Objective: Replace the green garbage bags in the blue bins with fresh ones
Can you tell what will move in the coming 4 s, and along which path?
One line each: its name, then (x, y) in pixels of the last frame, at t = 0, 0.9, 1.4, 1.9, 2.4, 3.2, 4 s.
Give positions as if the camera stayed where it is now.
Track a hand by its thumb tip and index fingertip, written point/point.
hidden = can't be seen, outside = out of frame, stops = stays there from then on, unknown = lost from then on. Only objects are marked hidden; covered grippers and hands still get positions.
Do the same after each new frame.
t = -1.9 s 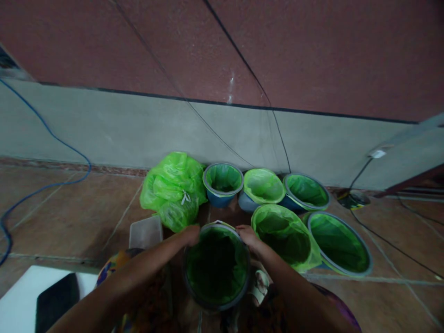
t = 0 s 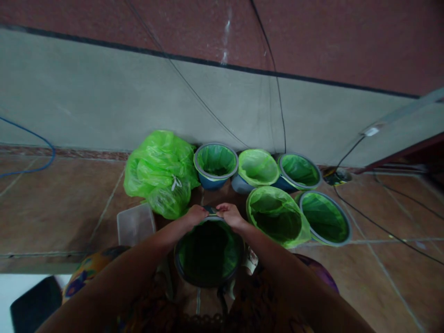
blue bin with grey rim and green liner: (209, 251) (209, 243) (211, 231) (212, 233) (210, 246) (221, 247) (223, 242)
left hand: (207, 216)/(207, 220) (205, 207)/(200, 210) (187, 211)/(189, 206) (188, 219)/(189, 218) (198, 219)/(196, 213) (200, 215)/(198, 215) (198, 215)/(198, 213)
right hand: (216, 215)/(215, 211) (225, 207)/(222, 206) (235, 217)/(234, 213) (234, 213)/(234, 206) (225, 218)/(225, 217) (221, 217)/(222, 208) (228, 224)/(226, 220)

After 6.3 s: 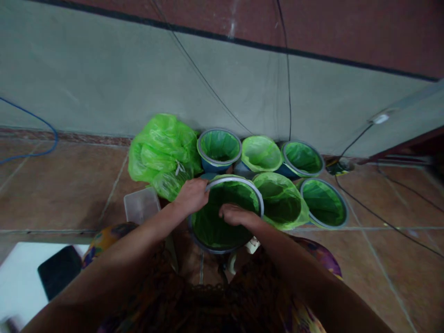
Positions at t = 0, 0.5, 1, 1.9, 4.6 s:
blue bin with grey rim and green liner: (225, 215) (220, 224) (220, 226) (234, 230) (218, 217)
left hand: (207, 191)/(205, 191) (208, 198)/(206, 198) (207, 198)/(205, 197) (213, 199)/(210, 199) (203, 189)/(199, 189)

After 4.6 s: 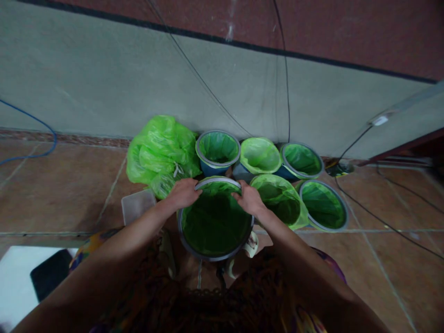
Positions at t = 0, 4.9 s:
blue bin with grey rim and green liner: (216, 219) (236, 217)

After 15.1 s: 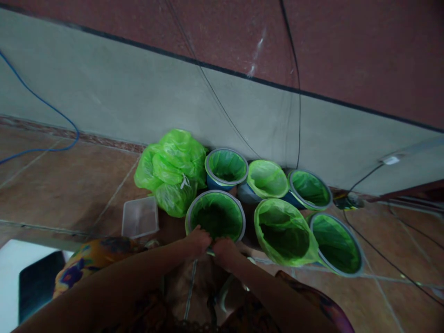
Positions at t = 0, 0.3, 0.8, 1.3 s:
left hand: (206, 252)/(207, 247) (203, 252)/(206, 249) (199, 230)/(202, 231) (205, 235)/(201, 243)
right hand: (216, 254)/(214, 252) (226, 252)/(223, 251) (221, 262)/(218, 249) (228, 271)/(227, 260)

